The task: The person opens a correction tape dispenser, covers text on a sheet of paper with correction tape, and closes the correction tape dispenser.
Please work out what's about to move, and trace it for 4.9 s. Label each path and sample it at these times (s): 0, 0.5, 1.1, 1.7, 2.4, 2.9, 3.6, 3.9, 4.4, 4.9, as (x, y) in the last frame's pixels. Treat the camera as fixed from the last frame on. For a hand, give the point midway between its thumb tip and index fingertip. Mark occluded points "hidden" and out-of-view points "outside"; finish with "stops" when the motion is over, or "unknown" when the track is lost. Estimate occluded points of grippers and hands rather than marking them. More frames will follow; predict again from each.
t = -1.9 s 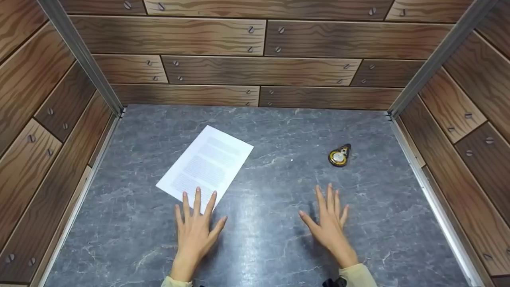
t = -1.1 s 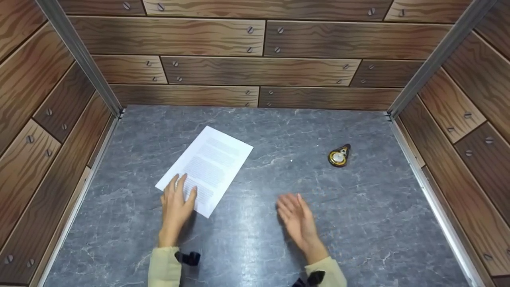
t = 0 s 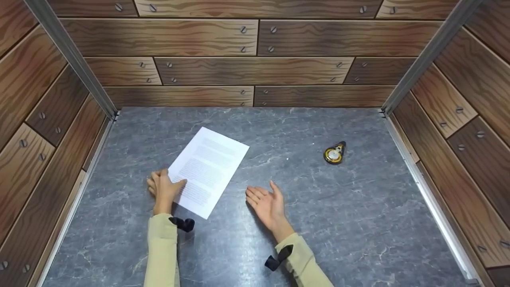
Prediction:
white printed sheet of paper: (204, 171) (205, 172) (215, 172) (218, 169) (238, 179) (253, 191) (261, 199) stops
left hand: (187, 177) (185, 182) (194, 188) (202, 198) (230, 215) (244, 227) (247, 231) (242, 228) (247, 230) (246, 230)
right hand: (270, 187) (266, 185) (264, 185) (263, 188) (278, 191) (292, 204) (296, 214) (298, 214) (297, 213) (302, 211)

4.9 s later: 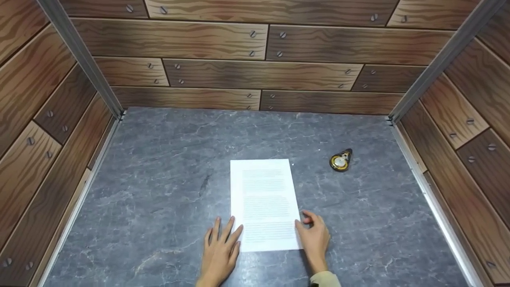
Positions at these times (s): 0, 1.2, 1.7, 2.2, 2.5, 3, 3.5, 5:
yellow and black correction tape dispenser: (340, 162) (340, 162) (340, 162) (340, 155) (339, 157) (337, 158) (334, 157) (309, 171)
small black dispenser cap: (349, 151) (349, 151) (349, 151) (347, 150) (344, 149) (342, 150) (338, 149) (310, 155)
right hand: (306, 218) (348, 173) (348, 163) (347, 158) (345, 161) (340, 163) (337, 163) (314, 174)

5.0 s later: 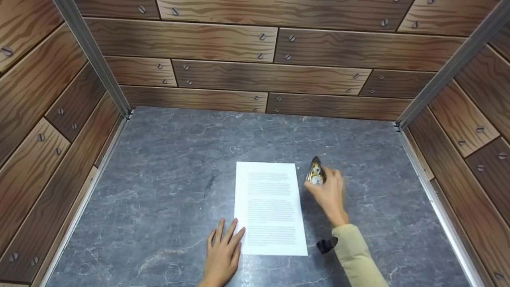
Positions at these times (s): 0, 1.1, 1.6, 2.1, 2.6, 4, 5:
yellow and black correction tape dispenser: (316, 175) (279, 233) (275, 239) stops
small black dispenser cap: (316, 159) (275, 212) (270, 214) (268, 214) (268, 213) (271, 213) (235, 198)
left hand: (251, 236) (281, 218) (282, 218) (281, 218) (280, 218) (282, 219) (248, 203)
right hand: (320, 178) (284, 232) (279, 235) (276, 234) (276, 234) (278, 236) (281, 235)

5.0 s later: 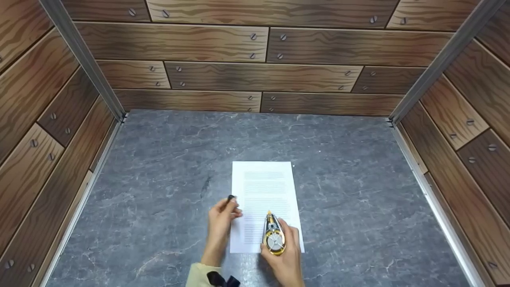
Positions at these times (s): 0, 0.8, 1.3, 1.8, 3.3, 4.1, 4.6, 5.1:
yellow and black correction tape dispenser: (274, 237) (279, 236) (279, 236) (280, 236) (275, 234) (272, 228) (274, 223) (275, 231)
small black dispenser cap: (231, 198) (202, 200) (192, 200) stops
left hand: (244, 202) (212, 202) (204, 201) (202, 200) (272, 221) (272, 216) (275, 225) (278, 236)
right hand: (278, 232) (282, 231) (283, 231) (284, 232) (278, 230) (279, 227) (286, 221) (287, 224)

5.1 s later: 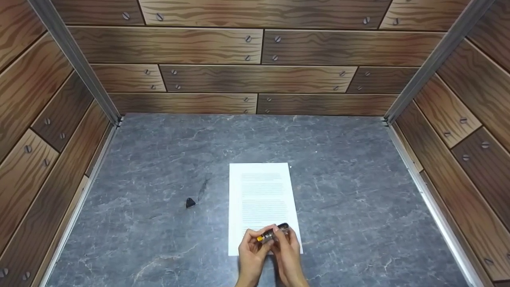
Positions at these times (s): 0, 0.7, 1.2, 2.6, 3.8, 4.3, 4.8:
white printed sheet of paper: (263, 207) (263, 207) (263, 207) (263, 195) stops
yellow and black correction tape dispenser: (273, 233) (285, 215) (286, 205) (278, 199) stops
right hand: (285, 225) (295, 209) (294, 201) (284, 195) stops

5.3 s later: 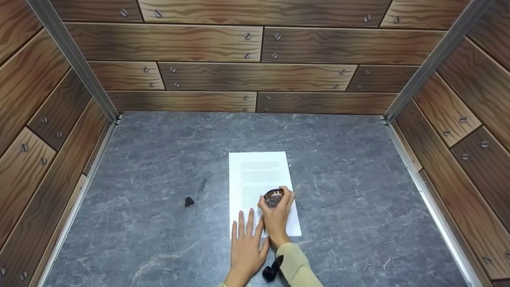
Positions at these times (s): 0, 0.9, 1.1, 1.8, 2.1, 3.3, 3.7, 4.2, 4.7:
yellow and black correction tape dispenser: (273, 198) (275, 197) (275, 196) (281, 196) (284, 197) (288, 197) (290, 195) (279, 202) (277, 204)
right hand: (278, 194) (280, 193) (280, 193) (286, 193) (288, 193) (294, 192) (295, 191) (284, 198) (281, 199)

